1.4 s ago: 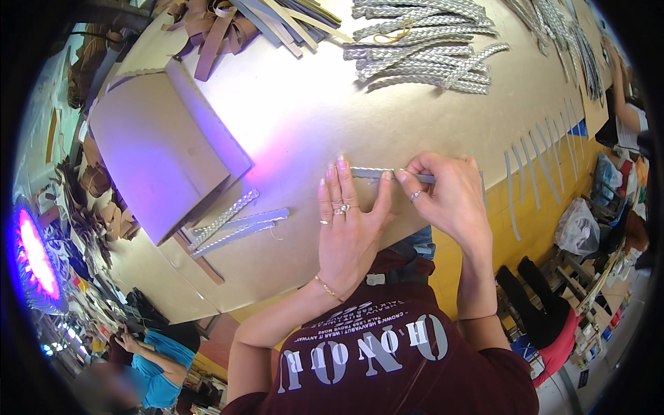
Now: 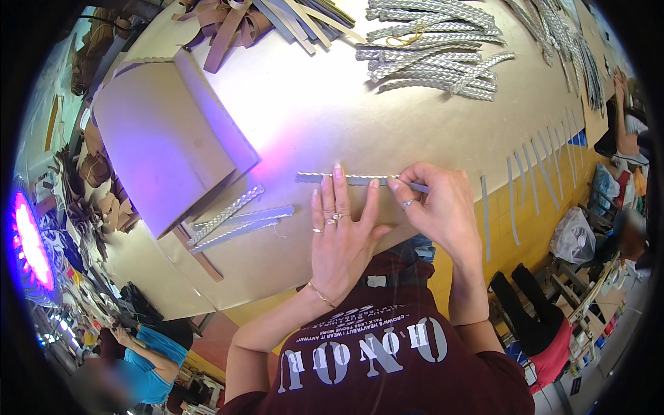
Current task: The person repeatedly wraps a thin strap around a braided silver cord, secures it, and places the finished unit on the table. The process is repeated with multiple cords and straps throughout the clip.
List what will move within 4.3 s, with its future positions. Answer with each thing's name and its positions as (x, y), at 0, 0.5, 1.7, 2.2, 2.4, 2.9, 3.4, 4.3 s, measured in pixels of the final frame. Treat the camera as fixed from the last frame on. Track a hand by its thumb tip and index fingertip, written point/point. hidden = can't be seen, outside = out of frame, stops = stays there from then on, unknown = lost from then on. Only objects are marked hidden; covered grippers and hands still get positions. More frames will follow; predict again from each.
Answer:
braided silver cord: (363, 177) (367, 179) (367, 176) (368, 177) (368, 177) (364, 181) (353, 173) (243, 193)
thin gray strap: (363, 182) (368, 184) (370, 181) (371, 181) (370, 182) (364, 186) (353, 177) (246, 194)
left hand: (385, 226)/(373, 179) (390, 227)/(376, 179) (407, 227)/(395, 177) unknown
right hand: (395, 183)/(407, 186) (403, 200)/(413, 197) (421, 176)/(430, 175) (427, 164)/(434, 174) (425, 166)/(433, 174) (429, 165)/(449, 157) (437, 160)/(447, 152) (420, 96)/(419, 86)

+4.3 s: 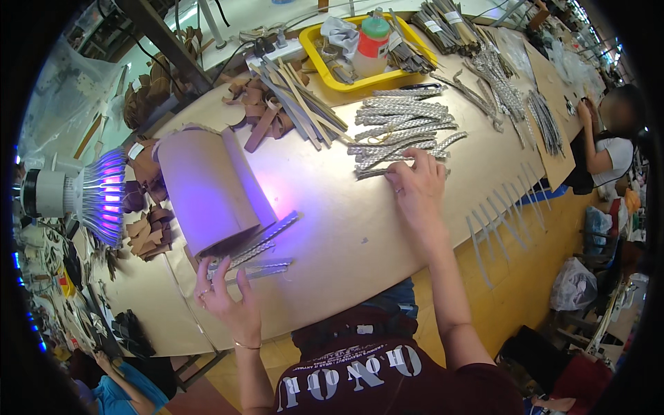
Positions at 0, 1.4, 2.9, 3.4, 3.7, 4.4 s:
braided silver cord: (399, 168) (372, 229) stops
thin gray strap: (478, 252) (453, 255) (356, 253) (365, 232) stops
left hand: (242, 270)/(230, 258) (368, 275)/(349, 235) (348, 262)/(346, 257) (334, 258)/(329, 238) (335, 259)/(329, 237) (336, 260)/(332, 233)
right hand: (393, 175)/(392, 167) (452, 246)/(457, 248) (359, 257)/(367, 247) (344, 230)/(351, 232) (344, 229)/(350, 231) (362, 229)/(373, 232)

